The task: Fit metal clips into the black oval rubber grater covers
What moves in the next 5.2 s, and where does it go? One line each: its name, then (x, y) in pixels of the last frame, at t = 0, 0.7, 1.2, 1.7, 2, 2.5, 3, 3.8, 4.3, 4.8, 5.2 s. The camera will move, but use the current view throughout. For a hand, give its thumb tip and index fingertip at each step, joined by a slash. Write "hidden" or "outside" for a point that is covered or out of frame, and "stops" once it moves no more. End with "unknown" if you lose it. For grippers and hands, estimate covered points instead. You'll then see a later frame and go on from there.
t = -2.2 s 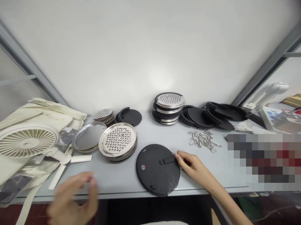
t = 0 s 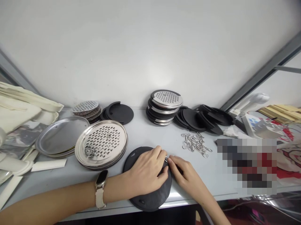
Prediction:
left hand: (165, 166)/(165, 163) (166, 167)/(166, 167) (166, 168)/(166, 167) (165, 168)/(165, 166) (166, 167)/(167, 163) (166, 167)/(166, 169) (166, 169)/(166, 170) (167, 170)/(173, 165) (165, 169)/(173, 165) (165, 171)/(173, 168) (164, 171)/(173, 167)
right hand: (169, 160)/(172, 172) (170, 163)/(173, 174) (169, 163)/(177, 174) (170, 164)/(175, 175) (170, 163)/(174, 174) (170, 163)/(174, 174) (171, 164)/(180, 174) (170, 164)/(175, 175) (170, 165)/(177, 176) stops

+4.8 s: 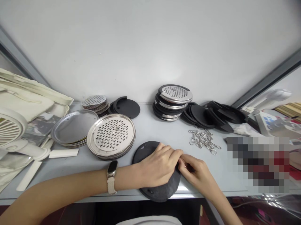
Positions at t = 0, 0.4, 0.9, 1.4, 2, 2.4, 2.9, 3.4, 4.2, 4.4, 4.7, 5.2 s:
left hand: (173, 164)/(181, 162) (172, 164)/(181, 161) (173, 163)/(182, 161) (174, 162)/(185, 153) (174, 162)/(183, 157) (173, 161)/(183, 156) (174, 162)/(181, 161) (174, 163)/(181, 163) (173, 161)/(180, 160) stops
right hand: (179, 160)/(184, 171) (179, 160)/(186, 171) (180, 160)/(191, 171) (178, 158)/(183, 168) (178, 160)/(186, 171) (180, 159)/(189, 171) (177, 160)/(183, 170) (178, 161)/(186, 171) (177, 159)/(181, 169) (177, 159)/(184, 169) (178, 160)/(187, 169) (178, 158)/(179, 166)

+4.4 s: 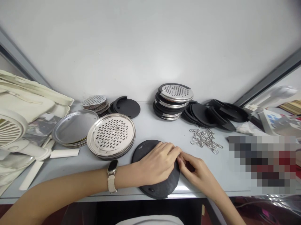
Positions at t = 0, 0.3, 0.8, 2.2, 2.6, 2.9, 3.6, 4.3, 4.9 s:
right hand: (178, 159)/(184, 169) (179, 159)/(188, 169) (178, 157)/(180, 165) (179, 157)/(180, 165) (178, 158)/(181, 168) (178, 158)/(180, 168) (179, 157)/(182, 167) (178, 157)/(181, 167) (178, 156)/(179, 165)

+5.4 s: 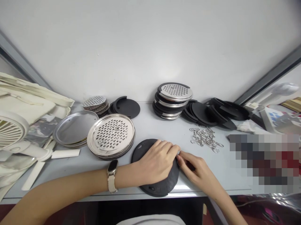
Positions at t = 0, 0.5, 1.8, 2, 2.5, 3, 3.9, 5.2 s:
right hand: (178, 157)/(183, 167) (179, 158)/(185, 169) (179, 159)/(187, 169) (180, 160)/(190, 170) (180, 159)/(189, 171) (185, 158)/(194, 171) (178, 158)/(186, 169) (178, 159)/(183, 170)

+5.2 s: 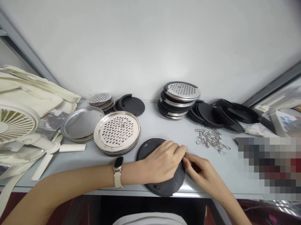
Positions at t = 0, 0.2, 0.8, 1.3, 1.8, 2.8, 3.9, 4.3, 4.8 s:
small metal clip: hidden hidden (189, 151) (184, 156) hidden hidden (185, 153) (183, 154) (184, 156)
right hand: (183, 159)/(189, 170) (184, 159)/(188, 169) (192, 153)/(195, 163) (184, 159)/(194, 170) (184, 158)/(189, 169) (184, 157)/(185, 165) (184, 155)/(187, 165) (184, 157)/(189, 168) (184, 158)/(191, 169)

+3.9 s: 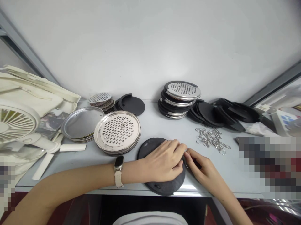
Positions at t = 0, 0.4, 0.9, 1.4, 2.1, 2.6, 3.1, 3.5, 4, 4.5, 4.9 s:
right hand: (184, 155)/(188, 164) (184, 157)/(189, 167) (185, 157)/(191, 168) (185, 158)/(191, 169) (184, 157)/(192, 168) (185, 157)/(192, 169) (184, 157)/(192, 168) (184, 157)/(190, 168) (184, 157)/(192, 169) stops

